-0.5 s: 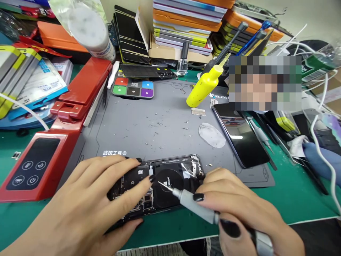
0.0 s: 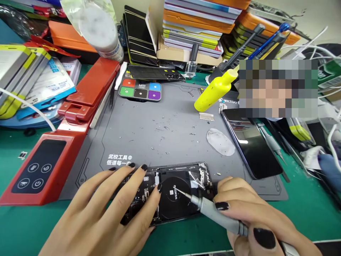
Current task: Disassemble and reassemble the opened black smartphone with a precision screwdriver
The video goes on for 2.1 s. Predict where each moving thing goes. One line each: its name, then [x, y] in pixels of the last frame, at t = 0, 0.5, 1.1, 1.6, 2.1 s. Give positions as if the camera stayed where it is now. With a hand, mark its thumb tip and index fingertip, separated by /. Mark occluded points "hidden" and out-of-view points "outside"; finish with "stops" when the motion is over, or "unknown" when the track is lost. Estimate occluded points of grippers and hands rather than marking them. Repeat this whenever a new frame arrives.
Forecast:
silver precision screwdriver: [230, 223] [229, 215] [228, 207] [213, 233] [230, 175]
left hand: [147, 211]/[155, 194] [149, 213]/[154, 194] [147, 215]/[153, 195] [149, 218]/[151, 196] [143, 221]/[149, 195]

